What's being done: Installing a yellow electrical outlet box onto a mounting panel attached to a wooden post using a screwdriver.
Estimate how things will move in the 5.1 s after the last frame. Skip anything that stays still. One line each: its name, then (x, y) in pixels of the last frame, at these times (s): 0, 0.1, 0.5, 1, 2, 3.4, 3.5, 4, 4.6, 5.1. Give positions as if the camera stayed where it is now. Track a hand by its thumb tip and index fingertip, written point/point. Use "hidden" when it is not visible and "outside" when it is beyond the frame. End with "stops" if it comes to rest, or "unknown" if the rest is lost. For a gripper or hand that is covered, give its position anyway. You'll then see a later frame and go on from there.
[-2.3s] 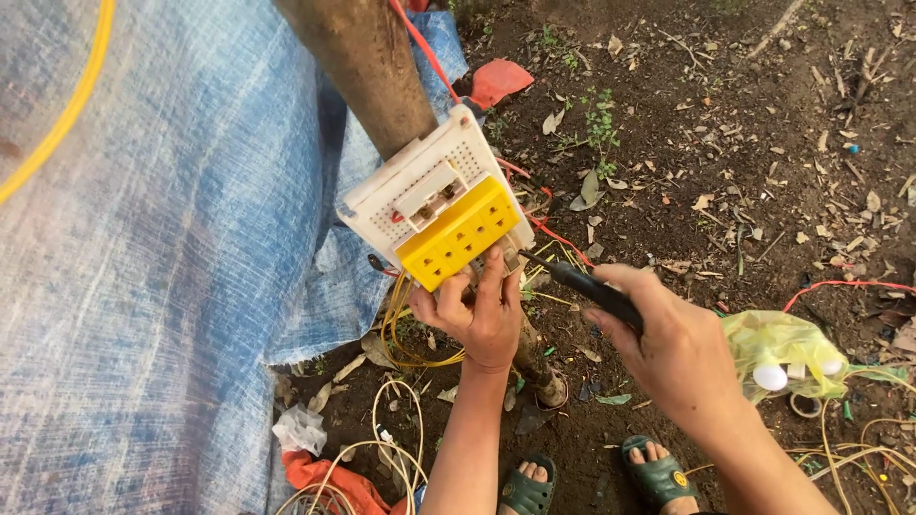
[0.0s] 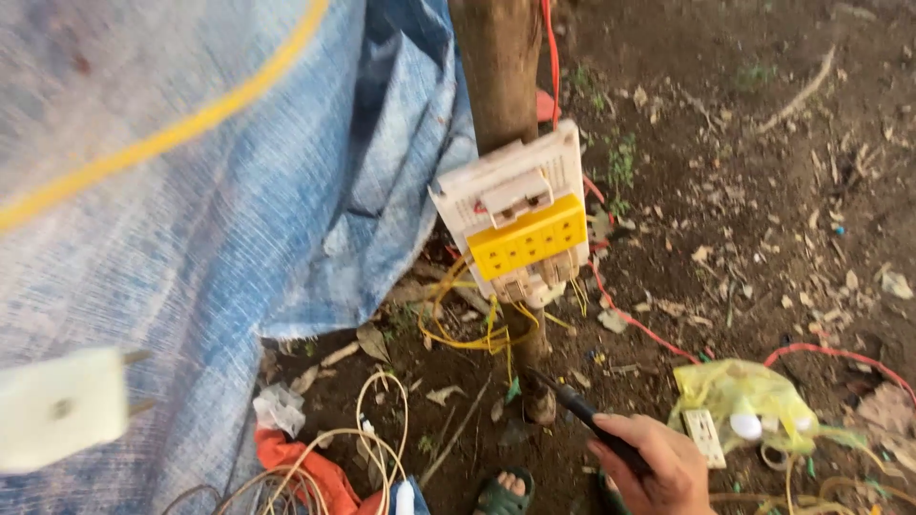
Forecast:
black-handled screwdriver: (594, 422) (613, 415) (642, 381) (643, 273) (613, 267) (611, 270) (610, 271) (609, 270) (611, 287) (570, 285)
right hand: (595, 446)/(601, 421) (608, 440)/(619, 414) (643, 412)/(652, 384) (651, 286)/(669, 269) (621, 295)/(635, 271) (609, 287)/(630, 270) (607, 289)/(629, 268) (608, 291)/(632, 269) (606, 310)/(637, 287) (567, 304)/(593, 284)

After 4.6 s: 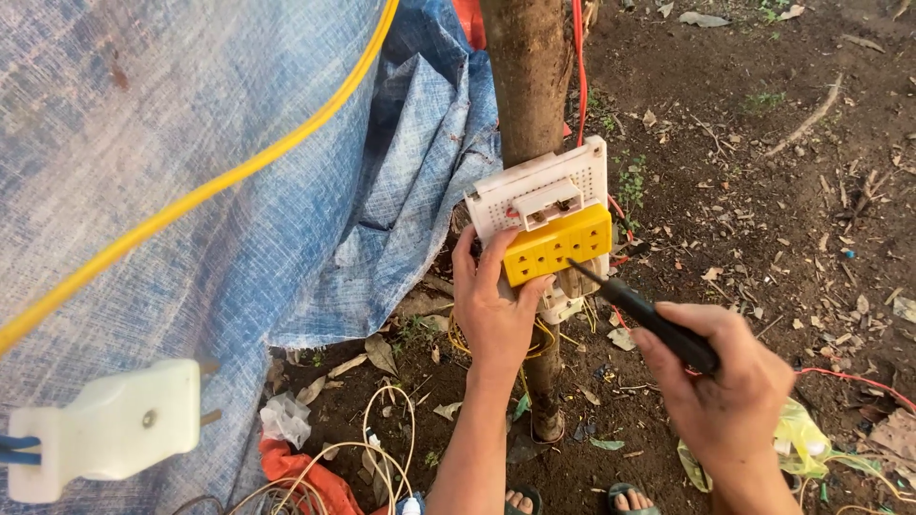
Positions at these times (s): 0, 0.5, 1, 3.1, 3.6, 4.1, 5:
black-handled screwdriver: (644, 313) (603, 310) (596, 316) (753, 481) (735, 463) (778, 444) (725, 355)
right hand: (639, 335)/(671, 314) (600, 329)/(626, 309) (583, 330)/(623, 323) (737, 478)/(740, 476) (725, 460)/(728, 465) (755, 435)/(755, 435) (674, 335)/(672, 333)

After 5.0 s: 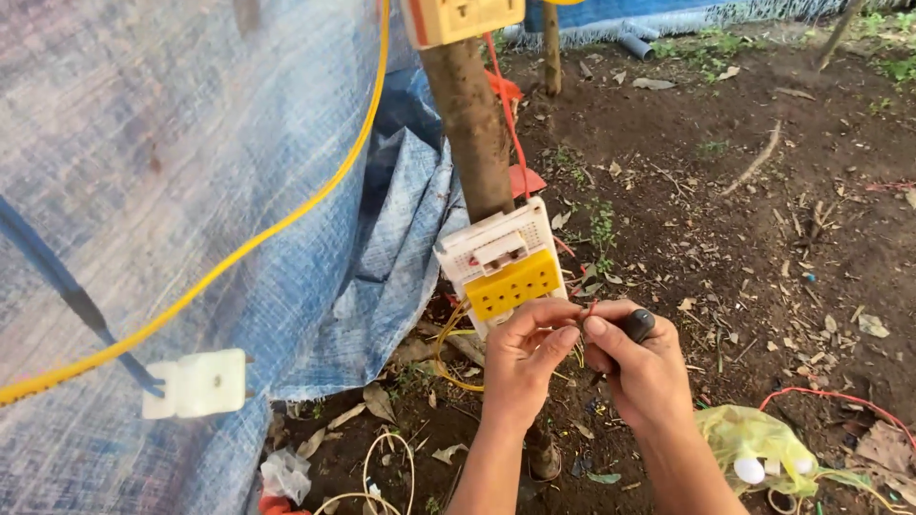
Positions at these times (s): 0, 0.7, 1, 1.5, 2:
black-handled screwdriver: (630, 335) (625, 334) (621, 336) (617, 360) (605, 362)
small metal screw: (581, 318) (568, 328) (554, 299) (540, 307) (541, 317)
left hand: (580, 331)/(580, 313) (550, 316)/(553, 317) (558, 318)/(557, 316) (546, 319)/(541, 296) (537, 320)/(530, 313)
right hand: (592, 323)/(591, 322) (586, 327)/(575, 315) (571, 340)/(568, 320) (583, 332)/(580, 323) (567, 340)/(568, 326)

